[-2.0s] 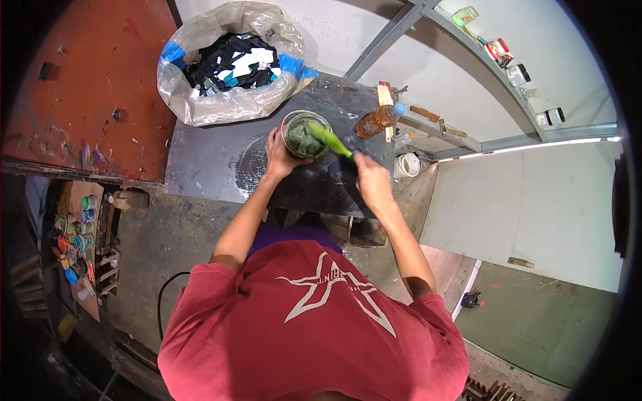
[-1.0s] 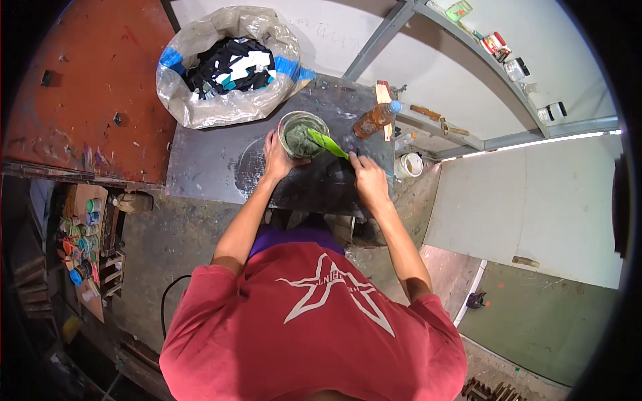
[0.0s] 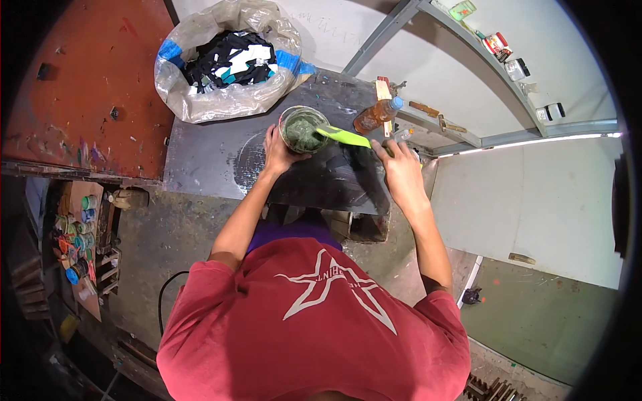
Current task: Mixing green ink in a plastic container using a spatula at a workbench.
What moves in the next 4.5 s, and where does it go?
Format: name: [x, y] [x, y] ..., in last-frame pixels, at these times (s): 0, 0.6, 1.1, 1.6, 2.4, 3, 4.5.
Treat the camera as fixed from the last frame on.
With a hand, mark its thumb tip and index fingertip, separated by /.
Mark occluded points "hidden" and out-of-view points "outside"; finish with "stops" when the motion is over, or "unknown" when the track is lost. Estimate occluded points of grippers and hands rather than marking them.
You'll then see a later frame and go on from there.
paint-stained plastic ink bucket: [303, 131] [303, 133] [305, 133] [304, 132] [299, 132] [294, 131] [291, 157]
lime green spatula: [358, 140] [343, 161] [338, 123] [335, 124] [339, 127] [360, 151] [402, 120]
left hand: [307, 158]/[287, 120] [306, 159]/[290, 120] [306, 160]/[292, 122] [307, 160]/[290, 123] [297, 159]/[283, 134] [313, 154]/[279, 126] [241, 147]/[273, 122]
right hand: [389, 168]/[375, 143] [368, 186]/[356, 162] [368, 136]/[351, 118] [349, 145]/[342, 126] [353, 146]/[346, 129] [363, 172]/[365, 159] [437, 144]/[424, 132]

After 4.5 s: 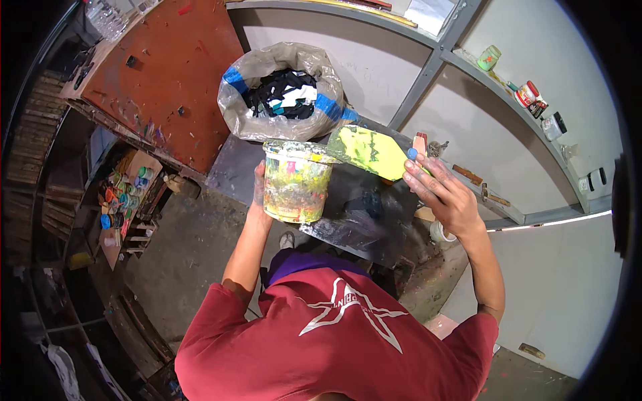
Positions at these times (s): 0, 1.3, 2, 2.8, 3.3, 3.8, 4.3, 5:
paint-stained plastic ink bucket: [297, 181] [278, 156] [274, 162] [266, 154] [276, 157] [267, 148] [268, 142] [277, 136]
lime green spatula: [386, 160] [371, 132] [367, 135] [358, 129] [342, 112] [352, 131] [354, 129] [342, 139]
left hand: [255, 161]/[292, 150] [248, 132]/[277, 130] [259, 157]/[276, 136] [267, 157]/[264, 127] [279, 165]/[270, 129] [272, 157]/[262, 121] [280, 151]/[255, 120] [293, 153]/[253, 111]
right hand: [424, 189]/[406, 174] [412, 166]/[396, 144] [405, 172]/[390, 148] [403, 167]/[382, 145] [390, 162]/[368, 137] [396, 175]/[377, 151] [396, 174]/[375, 150] [390, 191]/[363, 157]

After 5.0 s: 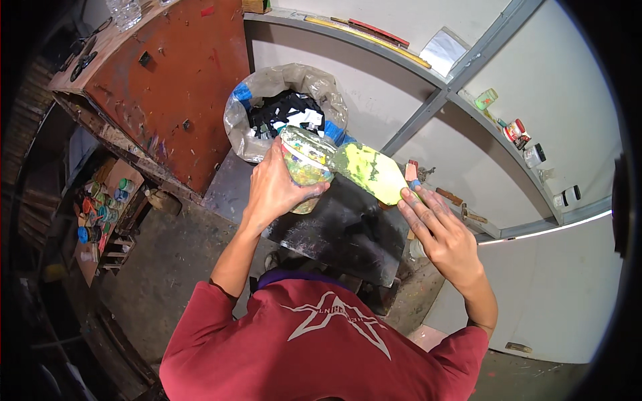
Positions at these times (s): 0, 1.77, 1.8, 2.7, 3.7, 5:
paint-stained plastic ink bucket: [307, 166] [318, 151] [318, 151] [317, 161] [313, 147] [313, 177]
lime green spatula: [383, 179] [367, 165] [367, 165] [396, 155] [364, 200] [412, 157]
left hand: [324, 186]/[281, 137] [319, 182]/[298, 126] [319, 182]/[299, 126] [313, 201]/[301, 133] [318, 182]/[287, 120] [274, 172]/[311, 153]
right hand: [421, 226]/[404, 199] [391, 223]/[387, 187] [390, 222]/[386, 186] [440, 206]/[419, 168] [418, 246]/[381, 215] [411, 199]/[418, 169]

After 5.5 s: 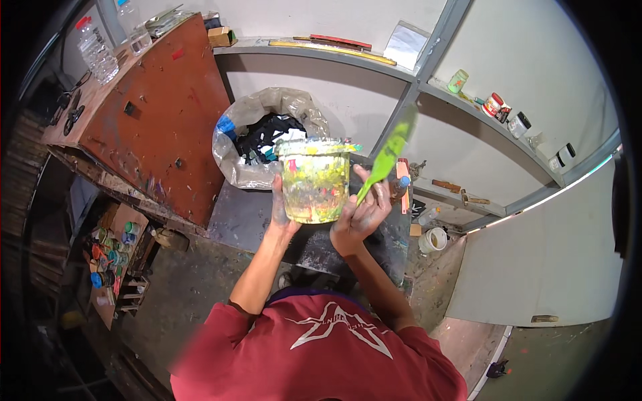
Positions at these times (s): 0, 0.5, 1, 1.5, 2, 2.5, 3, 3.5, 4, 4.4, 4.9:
paint-stained plastic ink bucket: [315, 181] [321, 190] [304, 192] [275, 180] [267, 198] [288, 203] [327, 222] [330, 190] [326, 171] [303, 153] [300, 157]
lime green spatula: [385, 162] [317, 171] [351, 188] [387, 177] [369, 171] [366, 176] [408, 196] [375, 176] [383, 163] [389, 170] [386, 164]
left hand: [273, 172]/[301, 158] [291, 198]/[299, 166] [267, 202]/[294, 171] [243, 198]/[264, 168] [222, 200]/[278, 169] [248, 192]/[276, 177] [279, 217]/[306, 202] [342, 230]/[313, 178] [348, 205]/[286, 151] [318, 186]/[272, 131] [311, 191]/[268, 137]
right hand: [350, 196]/[376, 178] [330, 204]/[332, 194] [366, 221]/[361, 204] [417, 219]/[409, 187] [396, 214]/[391, 190] [400, 212]/[383, 195] [369, 240]/[396, 220] [354, 219]/[373, 199] [365, 212]/[383, 182] [410, 210]/[401, 191] [413, 204]/[399, 188]

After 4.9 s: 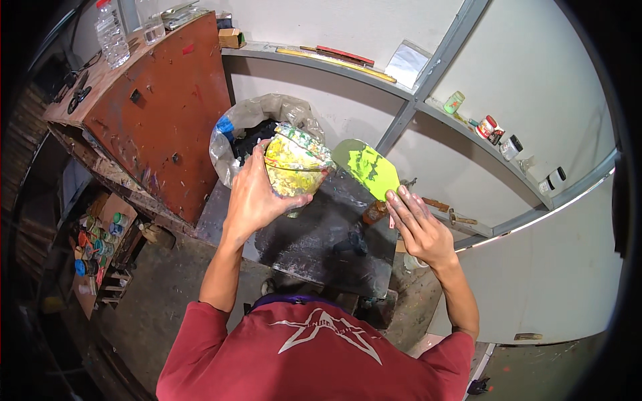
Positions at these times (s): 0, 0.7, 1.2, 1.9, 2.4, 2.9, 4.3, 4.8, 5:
paint-stained plastic ink bucket: [297, 162] [309, 174] [312, 174] [304, 164] [309, 164] [313, 165] [317, 158] [322, 159] [322, 160]
lime green spatula: [379, 176] [369, 168] [381, 171] [390, 180] [382, 175] [374, 170] [377, 176] [370, 174] [365, 167]
left hand: [305, 196]/[268, 140] [314, 209]/[278, 157] [317, 211]/[283, 153] [314, 202]/[275, 143] [314, 201]/[279, 141] [312, 203]/[283, 141] [303, 196]/[305, 136] [306, 194]/[314, 139] [306, 195]/[312, 139]
right hand: [403, 217]/[390, 201] [402, 212]/[386, 187] [415, 214]/[399, 192] [419, 226]/[404, 204] [412, 224]/[395, 200] [397, 221]/[392, 201] [399, 242]/[381, 205] [387, 240]/[373, 201] [380, 226]/[369, 192]

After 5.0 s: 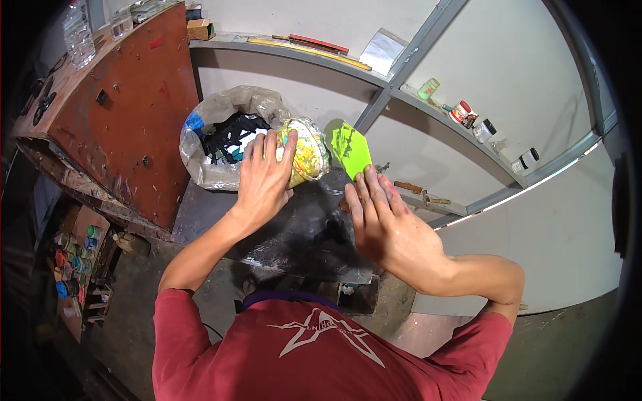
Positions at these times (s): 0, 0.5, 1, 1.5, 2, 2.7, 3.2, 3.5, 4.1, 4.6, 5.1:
paint-stained plastic ink bucket: [304, 152] [314, 158] [295, 155] [277, 178] [276, 191] [275, 169] [276, 167] [279, 166] [292, 163] [301, 161] [304, 163]
lime green spatula: [355, 158] [349, 138] [376, 109] [360, 164] [351, 179] [353, 184] [358, 178] [357, 177] [360, 174] [363, 166] [353, 156]
left hand: [288, 189]/[294, 131] [289, 194]/[310, 138] [294, 193]/[271, 132] [286, 210]/[258, 149] [273, 207]/[264, 171] [289, 201]/[251, 148] [286, 200]/[250, 145] [286, 199]/[254, 144] [287, 201]/[276, 142] [289, 197]/[293, 141] [293, 197]/[291, 142]
right hand: [373, 217]/[360, 184] [368, 194]/[354, 159] [428, 174]/[395, 131] [395, 189]/[373, 186] [415, 198]/[371, 201] [410, 227]/[374, 204] [408, 222]/[375, 200] [408, 220]/[374, 199] [410, 228]/[375, 194] [399, 220]/[387, 189] [388, 205]/[362, 172]

